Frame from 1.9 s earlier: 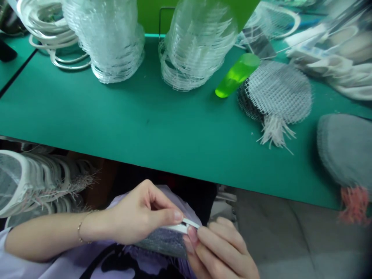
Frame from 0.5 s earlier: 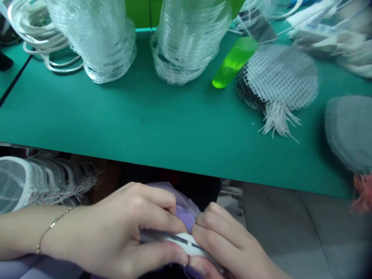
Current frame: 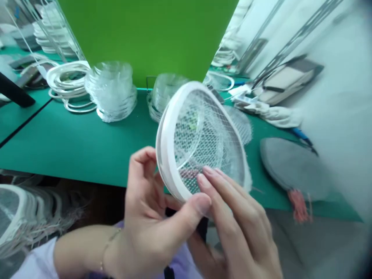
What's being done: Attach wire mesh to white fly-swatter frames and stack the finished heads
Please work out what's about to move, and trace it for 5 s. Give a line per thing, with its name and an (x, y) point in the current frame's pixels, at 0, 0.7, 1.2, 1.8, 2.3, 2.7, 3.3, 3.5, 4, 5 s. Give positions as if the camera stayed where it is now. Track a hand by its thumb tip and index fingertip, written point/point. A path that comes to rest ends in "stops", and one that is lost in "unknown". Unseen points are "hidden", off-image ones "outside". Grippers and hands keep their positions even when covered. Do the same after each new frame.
assembled white swatter head: (202, 146) (164, 253) (159, 249) (164, 242) (168, 247) (164, 241) (160, 158) (156, 151) (151, 161) (151, 161)
translucent green cylinder: (200, 118) (200, 118) (200, 118) (200, 118) (200, 118) (200, 118) (200, 118) (200, 118) (197, 119) (179, 166)
left hand: (209, 194)/(164, 155) (172, 254)/(180, 247) (166, 224)/(174, 233) (167, 229)/(177, 225) (160, 232)/(159, 243) (150, 223)/(153, 231) (150, 154)/(146, 130) (157, 167)/(154, 145) (157, 182)/(155, 157) (155, 175)/(156, 157)
right hand: (202, 217)/(198, 191) (181, 244)/(172, 237) (179, 235)/(167, 232) (177, 229)/(167, 221) (165, 231)/(170, 241) (166, 224)/(169, 228) (182, 142)/(185, 159) (176, 140)/(180, 153) (194, 113)/(202, 110) (169, 166)/(176, 163)

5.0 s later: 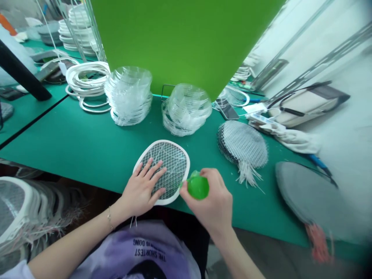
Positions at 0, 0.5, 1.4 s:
translucent green cylinder: (197, 186) (189, 206) (163, 129)
left hand: (165, 189)/(167, 169) (163, 191)/(167, 170) (182, 214)/(188, 188)
right hand: (186, 184)/(194, 183) (181, 197)/(192, 196) (155, 128)/(163, 125)

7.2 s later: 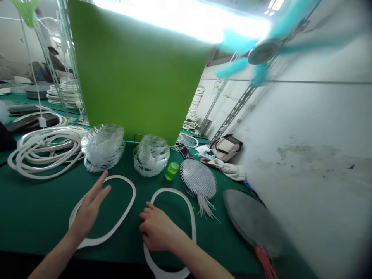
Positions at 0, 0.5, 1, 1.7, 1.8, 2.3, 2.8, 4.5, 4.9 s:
white swatter frame: (170, 233) (170, 238) (170, 238) (170, 238) (170, 238) (170, 238) (170, 238) (166, 236) (153, 225)
oval wire mesh: hidden (198, 178) (222, 188) (143, 222) (139, 218) (131, 215) (105, 207) (99, 208) (99, 208)
oval wire mesh: hidden hidden (219, 187) (145, 223) (141, 219) (144, 214) (172, 228) hidden (156, 219)
right hand: (145, 232)/(142, 238) (193, 191)/(193, 186) (211, 191)/(212, 190) (163, 221)/(167, 225) (159, 222)/(163, 226) (155, 213)/(165, 206) (174, 218)/(188, 212) unknown

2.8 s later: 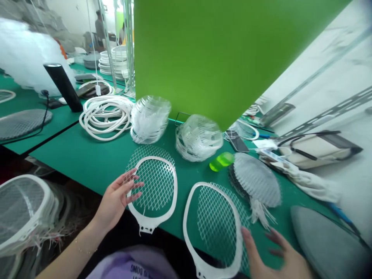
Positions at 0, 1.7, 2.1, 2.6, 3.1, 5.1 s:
white swatter frame: (213, 231) (213, 228) (194, 210) (197, 204) stops
oval wire mesh: (223, 225) hidden (198, 205) (194, 207) (197, 203) (197, 203)
left hand: (137, 180)/(137, 170) (181, 260)/(195, 233) (170, 231)/(181, 223) (184, 242)/(184, 199) (185, 245)/(189, 217) (134, 109)/(144, 105)

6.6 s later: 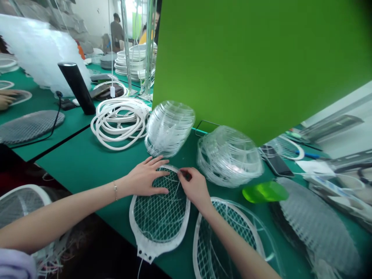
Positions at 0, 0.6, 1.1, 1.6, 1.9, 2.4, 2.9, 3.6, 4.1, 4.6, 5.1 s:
clear ribbed plastic spacer: (241, 246) (241, 246) (241, 246) (241, 246) (241, 246) (241, 246) (241, 246) (241, 246) (241, 246) (235, 260) (239, 274)
left hand: (169, 194)/(172, 174) (157, 188)/(160, 162) (168, 195)/(168, 173) (166, 194)/(167, 173) (168, 195)/(168, 174) (159, 213)/(168, 186) (148, 232)/(167, 185) (144, 238)/(170, 186) (142, 239)/(169, 188) (204, 259)/(214, 219) (248, 250)/(242, 216)
right hand: (180, 171)/(178, 171) (180, 168)/(178, 172) (180, 171)/(177, 172) (180, 172)/(177, 173) (173, 186)/(171, 184) (160, 243)/(160, 246) (157, 245)/(157, 247) (157, 244)/(158, 251) (151, 243)/(157, 243) (266, 228)/(264, 227) (262, 223)/(255, 224)

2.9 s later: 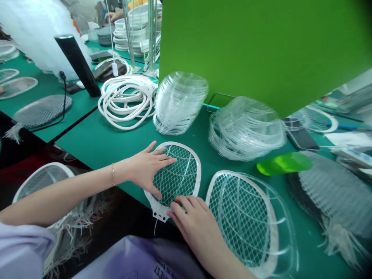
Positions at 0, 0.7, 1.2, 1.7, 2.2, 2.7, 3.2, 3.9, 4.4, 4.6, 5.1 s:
clear ribbed plastic spacer: (256, 224) (256, 224) (256, 224) (245, 224) (250, 233) (240, 227) (238, 225) (235, 222) stops
left hand: (162, 199)/(178, 160) (159, 203)/(182, 160) (157, 204)/(180, 162) (218, 218)/(227, 186) (262, 212)/(257, 184) (251, 212)/(246, 183) (250, 211)/(245, 184) (248, 217)/(245, 184) (249, 218)/(246, 186) (252, 218)/(246, 186) (252, 219)/(248, 186)
right hand: (171, 209)/(171, 211) (171, 209)/(172, 213) (166, 208)/(171, 207) (282, 196)/(279, 196) (278, 190)/(270, 193) (260, 185)/(256, 182) (254, 181)/(250, 182) (255, 180)/(253, 185) (254, 180)/(253, 184) (255, 180)/(252, 182) (254, 182)/(254, 186)

